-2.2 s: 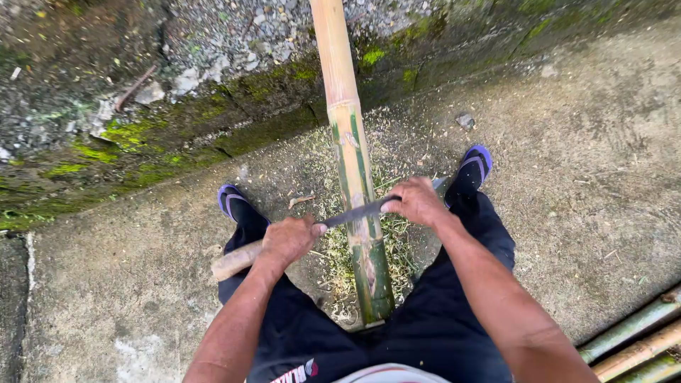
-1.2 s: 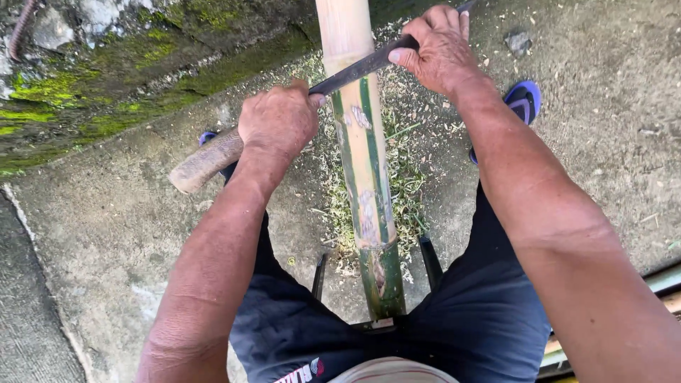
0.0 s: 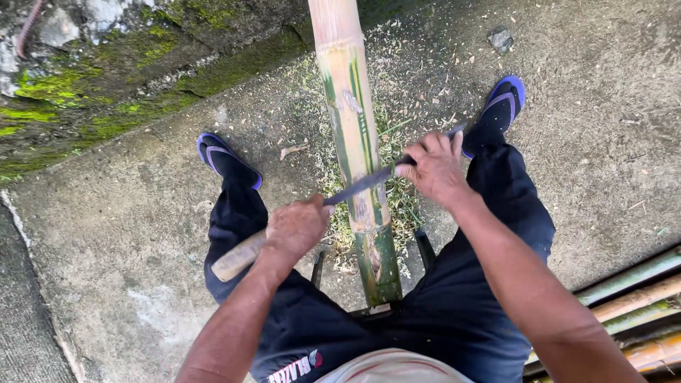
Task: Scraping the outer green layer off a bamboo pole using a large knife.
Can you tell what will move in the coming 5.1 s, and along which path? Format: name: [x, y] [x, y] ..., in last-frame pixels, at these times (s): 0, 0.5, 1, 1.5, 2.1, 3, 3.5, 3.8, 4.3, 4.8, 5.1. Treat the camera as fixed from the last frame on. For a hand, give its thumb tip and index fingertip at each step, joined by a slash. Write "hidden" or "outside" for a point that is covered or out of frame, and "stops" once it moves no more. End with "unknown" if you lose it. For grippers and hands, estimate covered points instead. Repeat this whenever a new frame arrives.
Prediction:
large knife with wooden handle: [340, 197] [325, 71] [347, 200] [331, 98] [316, 67] [324, 69] [326, 89] [331, 124] [317, 81] [317, 75] [316, 85]
left hand: [332, 209]/[317, 208] [318, 83]/[298, 90] [343, 211]/[324, 217] [321, 106]/[301, 112] [308, 74]/[288, 87] [310, 84]/[290, 91] [312, 100]/[293, 112] [315, 141]/[297, 146] [310, 90]/[291, 97] [307, 82]/[295, 94] [300, 87]/[293, 99]
right hand: [395, 172]/[406, 155] [380, 45]/[394, 27] [397, 174]/[409, 160] [385, 73]/[402, 54] [370, 41]/[389, 26] [375, 42]/[392, 23] [374, 65]/[391, 49] [377, 101]/[393, 86] [369, 48]/[382, 26] [369, 54]/[378, 33] [366, 50]/[379, 32]

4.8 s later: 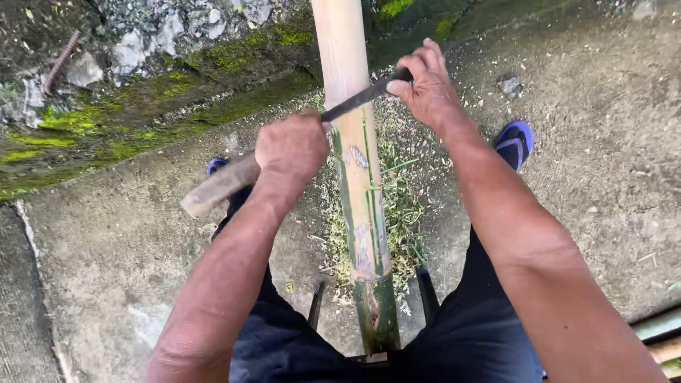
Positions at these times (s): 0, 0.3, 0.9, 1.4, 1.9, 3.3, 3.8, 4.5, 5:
large knife with wooden handle: [332, 114] [330, 123] [332, 123] [346, 216] [359, 155] [335, 114] [347, 216] [352, 224] [361, 169]
left hand: [322, 126]/[309, 134] [315, 130]/[306, 139] [313, 140]/[312, 144] [325, 239]/[323, 233] [353, 166]/[335, 172] [331, 125]/[312, 131] [343, 230]/[327, 235] [344, 238]/[332, 240] [346, 190]/[335, 190]
right hand: [386, 92]/[397, 71] [384, 89]/[398, 71] [391, 98]/[401, 80] [408, 194]/[420, 171] [423, 135]/[437, 111] [400, 93]/[419, 70] [406, 185]/[421, 160] [409, 203]/[424, 176] [413, 153]/[423, 129]

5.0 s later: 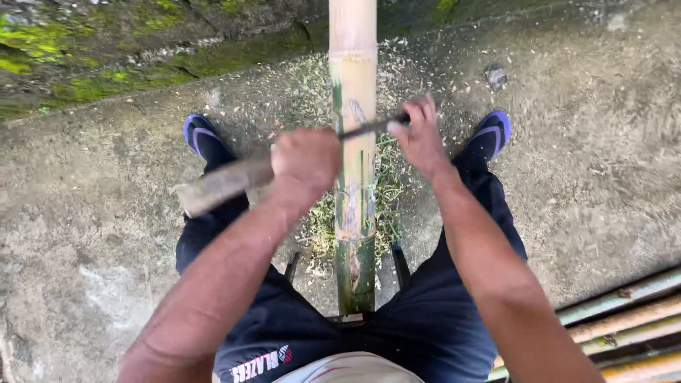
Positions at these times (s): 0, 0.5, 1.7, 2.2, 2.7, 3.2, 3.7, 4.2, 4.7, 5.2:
large knife with wooden handle: [343, 136] [335, 106] [340, 129] [338, 165] [332, 188] [339, 120] [340, 202] [350, 158] [342, 164] [344, 152]
left hand: [329, 150]/[318, 151] [325, 115]/[317, 120] [330, 141]/[317, 147] [322, 172]/[317, 172] [325, 194]/[310, 198] [328, 134]/[313, 136] [329, 215]/[316, 213] [339, 175]/[327, 172] [334, 176]/[315, 176] [336, 166]/[318, 165]
right hand: [390, 127]/[400, 109] [389, 94]/[403, 69] [392, 126]/[410, 115] [394, 162]/[409, 142] [393, 179]/[413, 158] [391, 107]/[413, 79] [394, 192]/[419, 167] [403, 148]/[428, 122] [396, 153]/[424, 122] [395, 145]/[418, 116]

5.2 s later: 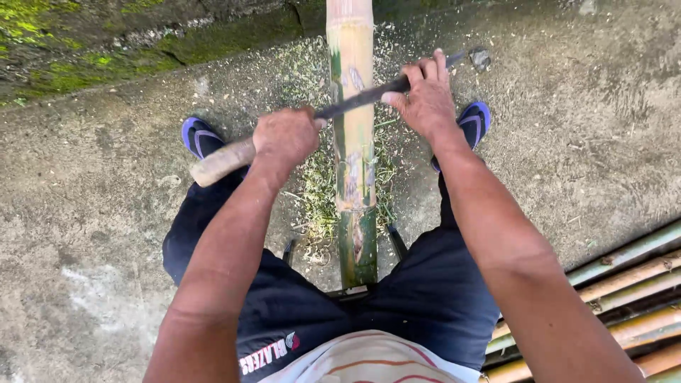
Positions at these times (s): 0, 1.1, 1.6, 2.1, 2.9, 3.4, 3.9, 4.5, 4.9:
large knife with wooden handle: [333, 111] [334, 187] [338, 196] [336, 177] [333, 174] [334, 202] [337, 195] [333, 221] [334, 185]
left hand: [326, 121]/[307, 123] [318, 195]/[310, 195] [322, 207]/[315, 207] [333, 191]/[320, 195] [329, 187]/[312, 193] [321, 213]/[311, 209] [331, 208]/[320, 210] [330, 230]/[314, 230] [329, 194]/[315, 194]
right hand: [381, 102]/[402, 74] [382, 169]/[392, 147] [388, 184]/[402, 159] [387, 167]/[401, 141] [385, 153]/[399, 133] [389, 192]/[402, 169] [512, 198]/[550, 182] [514, 186]/[551, 173] [513, 187]/[548, 173]

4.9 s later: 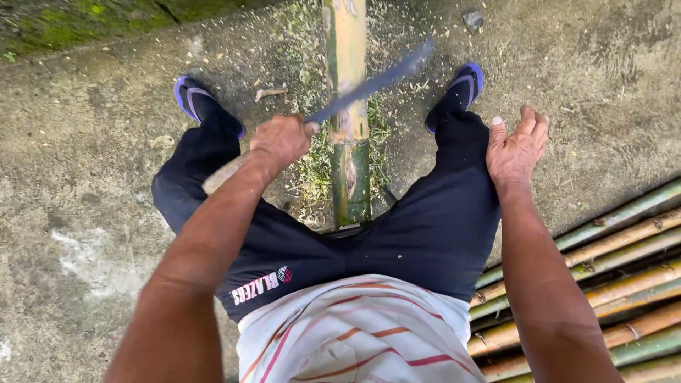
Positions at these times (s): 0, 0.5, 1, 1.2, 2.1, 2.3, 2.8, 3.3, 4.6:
large knife with wooden handle: [320, 116] [321, 117] [321, 109] [304, 71] [326, 67] [327, 31] [335, 88] [341, 121] [337, 124]
left hand: [314, 123]/[301, 128] [314, 124]/[300, 137] [311, 119]/[296, 123] [305, 77]/[293, 88] [309, 75]/[320, 55] [297, 42]/[322, 13] [306, 113]/[329, 77] [308, 148]/[333, 112] [331, 123]/[338, 120]
right hand: [493, 119]/[527, 106] [492, 113]/[526, 102] [487, 120]/[522, 105] [486, 120]/[520, 103] [373, 45]/[375, 31] [368, 15]/outside [368, 78]/[379, 53] [370, 108]/[381, 86] [368, 129]/[379, 115]

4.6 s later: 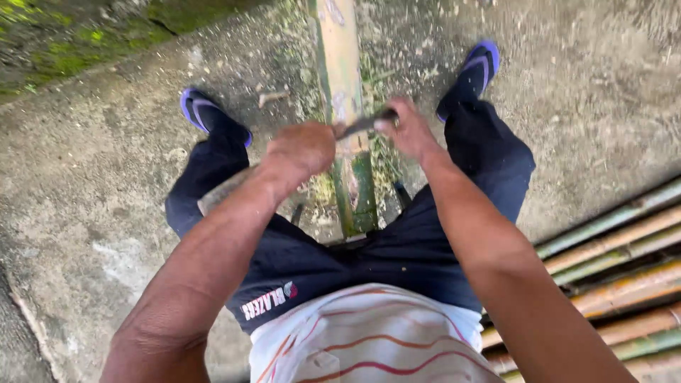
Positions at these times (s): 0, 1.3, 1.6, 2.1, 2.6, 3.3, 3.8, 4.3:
large knife with wooden handle: [339, 135] [336, 139] [330, 137] [338, 147] [332, 147] [324, 161] [327, 173] [309, 129]
left hand: [328, 143]/[338, 135] [306, 158]/[334, 127] [305, 161]/[331, 127] [315, 165]/[340, 135] [307, 163]/[329, 135] [302, 166]/[327, 145] [314, 165]/[337, 157] [290, 136]/[304, 119]
right hand: [375, 134]/[386, 117] [488, 115]/[521, 91] [453, 126]/[472, 99] [452, 123]/[470, 98] [455, 118]/[476, 98] [464, 120]/[483, 101] [465, 117]/[485, 98] [466, 121]/[484, 104]

